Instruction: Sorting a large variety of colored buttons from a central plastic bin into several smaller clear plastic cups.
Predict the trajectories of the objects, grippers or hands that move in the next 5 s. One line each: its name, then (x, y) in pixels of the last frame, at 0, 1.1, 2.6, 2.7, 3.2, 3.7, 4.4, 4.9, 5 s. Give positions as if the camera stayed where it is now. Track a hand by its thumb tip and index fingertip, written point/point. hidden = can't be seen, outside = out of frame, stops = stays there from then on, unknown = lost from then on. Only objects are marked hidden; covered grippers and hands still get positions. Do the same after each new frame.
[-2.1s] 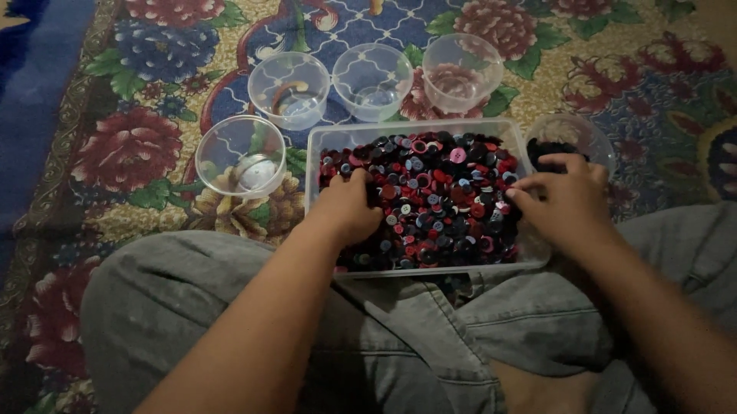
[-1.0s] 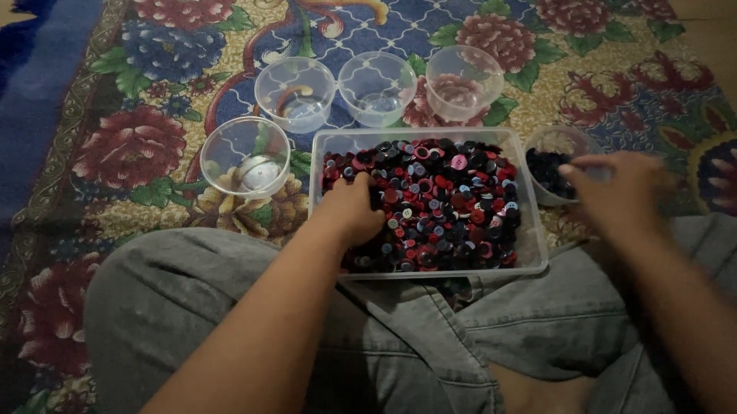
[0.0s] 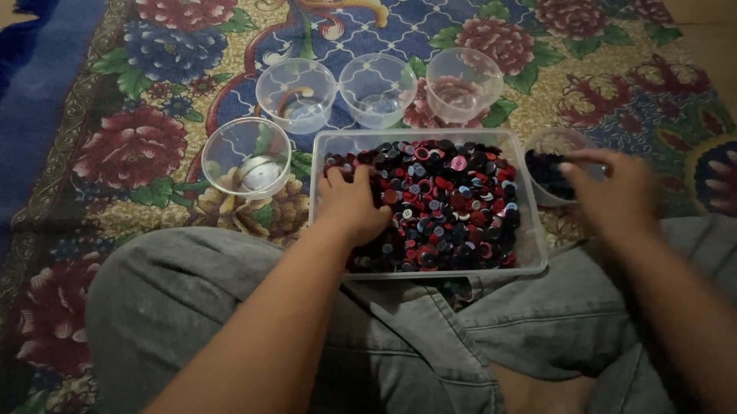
dark button: hidden hidden hidden hidden (463, 191) (560, 173) hidden hidden hidden
dark button: hidden hidden hidden hidden hidden hidden hidden (459, 176) (485, 166)
left hand: (384, 210)/(366, 171) (412, 275)/(370, 230) (372, 178)/(372, 177) (372, 179)/(372, 177) (375, 182)/(374, 177) (369, 189)/(368, 181) (373, 192)/(360, 179) stops
right hand: (568, 172)/(572, 162) (432, 271)/(459, 230) (431, 196)/(434, 183) (428, 198)/(431, 186) (463, 200)/(473, 195) (566, 174)/(578, 178) (429, 179)/(429, 168) (463, 186)/(465, 178) (490, 174)/(490, 166)

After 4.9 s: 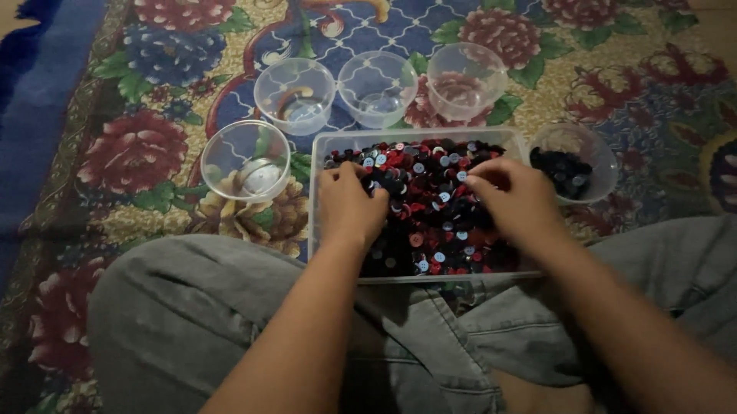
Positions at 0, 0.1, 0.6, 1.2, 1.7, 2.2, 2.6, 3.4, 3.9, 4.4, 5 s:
dark button: (465, 176) (492, 165) hidden hidden hidden hidden hidden hidden hidden hidden hidden
dark button: hidden hidden hidden (472, 192) (504, 180) hidden hidden hidden hidden hidden hidden
left hand: (378, 194)/(365, 180) (380, 193)/(365, 180) (377, 196)/(361, 179) (402, 224)/(376, 183) (422, 232)/(407, 204) (415, 226)/(408, 212) (402, 227)/(377, 187) (410, 232)/(389, 197) stops
right hand: (470, 186)/(471, 178) (498, 174)/(497, 166) (595, 167)/(596, 150) (485, 197)/(480, 189) (513, 187)/(515, 179) (598, 158)/(601, 157) (539, 167)/(537, 157) (498, 206)/(521, 197) (465, 213)/(480, 188) (476, 213)/(490, 202) (491, 206)/(498, 191)

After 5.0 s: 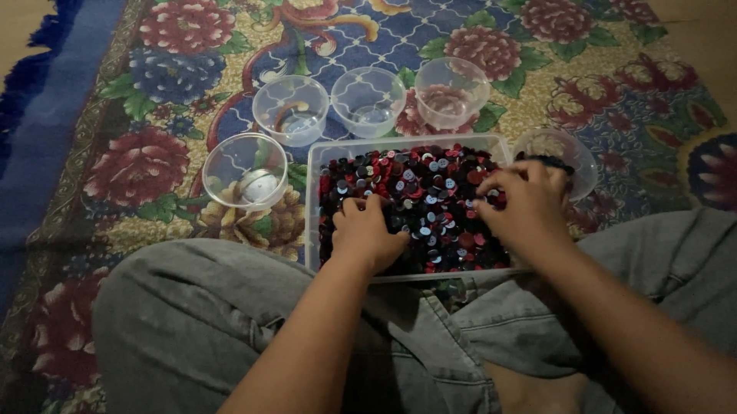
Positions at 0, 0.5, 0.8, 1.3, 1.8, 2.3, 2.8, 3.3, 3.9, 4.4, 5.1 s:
dark button: hidden hidden hidden hidden hidden hidden hidden hidden hidden (457, 210) (477, 196)
left hand: (404, 232)/(383, 207) (401, 233)/(383, 206) (402, 233)/(384, 208) (405, 232)/(385, 206) (385, 210)/(349, 187) (438, 237)/(429, 233) (387, 187)/(368, 181) (399, 227)/(386, 218) (408, 225)/(375, 200) (418, 241)/(390, 217) (418, 246)/(391, 217)
right hand: (480, 209)/(487, 195) (467, 213)/(473, 202) (479, 219)/(482, 209) (448, 200)/(453, 192) (555, 174)/(565, 170) (487, 205)/(482, 194) (412, 234)/(391, 199) (450, 254)/(450, 241) (444, 205)/(444, 200) (461, 218)/(470, 208) (479, 204)/(489, 193)

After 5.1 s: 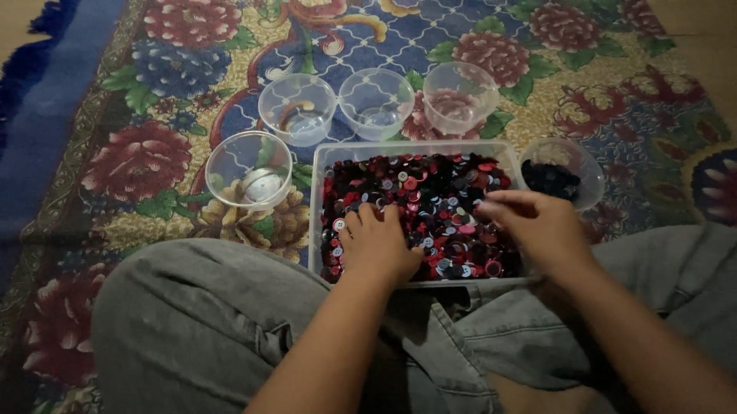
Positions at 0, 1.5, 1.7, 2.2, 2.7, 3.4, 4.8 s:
dark button: hidden (499, 223) (489, 219) (457, 214) hidden hidden hidden
left hand: (417, 251)/(390, 221) (410, 217)/(396, 209) (452, 236)/(449, 218) (455, 228)/(453, 221) (406, 212)/(399, 199) (422, 276)/(374, 232) (399, 210)/(396, 199)
right hand: (480, 211)/(490, 200) (503, 225)/(509, 226) (493, 222)/(500, 222) (463, 223)/(463, 221) (584, 170)/(585, 165) (457, 258)/(475, 234) (473, 202)/(467, 192)

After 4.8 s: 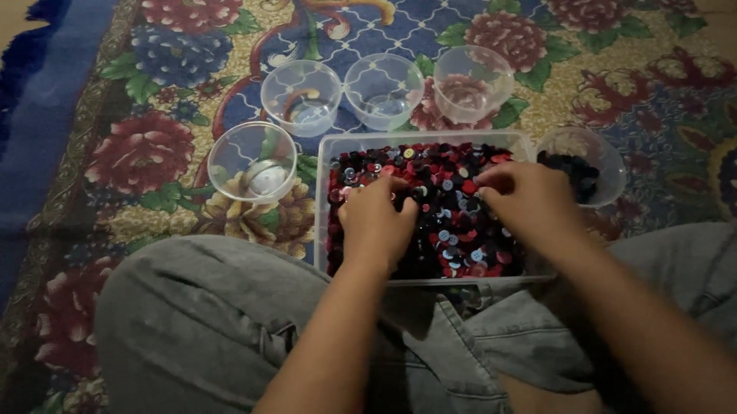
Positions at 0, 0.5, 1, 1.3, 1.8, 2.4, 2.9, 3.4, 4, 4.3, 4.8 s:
dark button: (478, 187) (479, 173) (530, 179) hidden hidden hidden hidden hidden hidden hidden hidden
dark button: hidden hidden hidden hidden hidden (485, 208) (575, 159) hidden hidden hidden hidden
left hand: (408, 203)/(405, 191) (404, 204)/(404, 194) (452, 225)/(448, 244) (418, 221)/(402, 210) (380, 193)/(357, 169) (403, 233)/(381, 191) (407, 234)/(383, 191) (410, 233)/(389, 200) (423, 232)/(389, 201) (444, 252)/(436, 244) (413, 220)/(408, 205)
right hand: (487, 196)/(482, 184) (485, 178)/(486, 174) (541, 191)/(543, 180) (474, 215)/(477, 199) (572, 169)/(580, 168) (491, 214)/(493, 211) (583, 169)/(590, 162) (489, 247)/(492, 226) (557, 176)/(559, 181) (590, 150)/(592, 137) (449, 249)/(442, 237)

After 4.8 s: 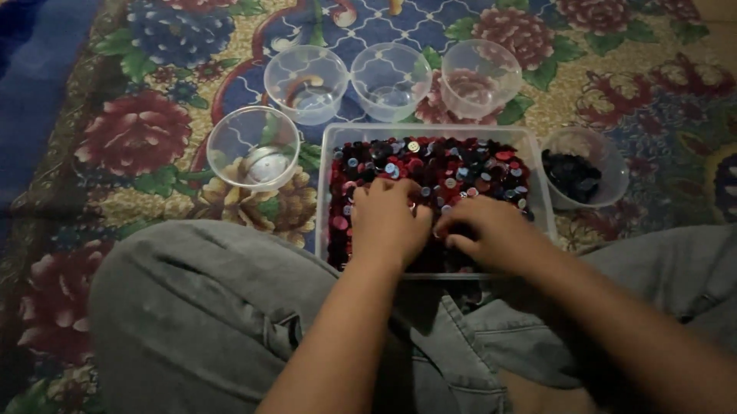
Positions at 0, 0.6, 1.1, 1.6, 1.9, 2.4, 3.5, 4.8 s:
dark button: hidden hidden (469, 188) (575, 153) hidden hidden hidden hidden
left hand: (419, 210)/(413, 196) (412, 209)/(388, 197) (408, 209)/(389, 195) (410, 211)/(386, 193) (416, 211)/(393, 200) (414, 214)/(396, 201) (415, 216)/(396, 204) (381, 197)/(362, 187)
right hand: (452, 241)/(444, 229) (426, 194)/(427, 176) (475, 198)/(478, 186) (579, 161)/(589, 152) (477, 182)/(473, 173) (479, 190)/(479, 182) (474, 194)/(476, 185) (462, 182)/(456, 153)

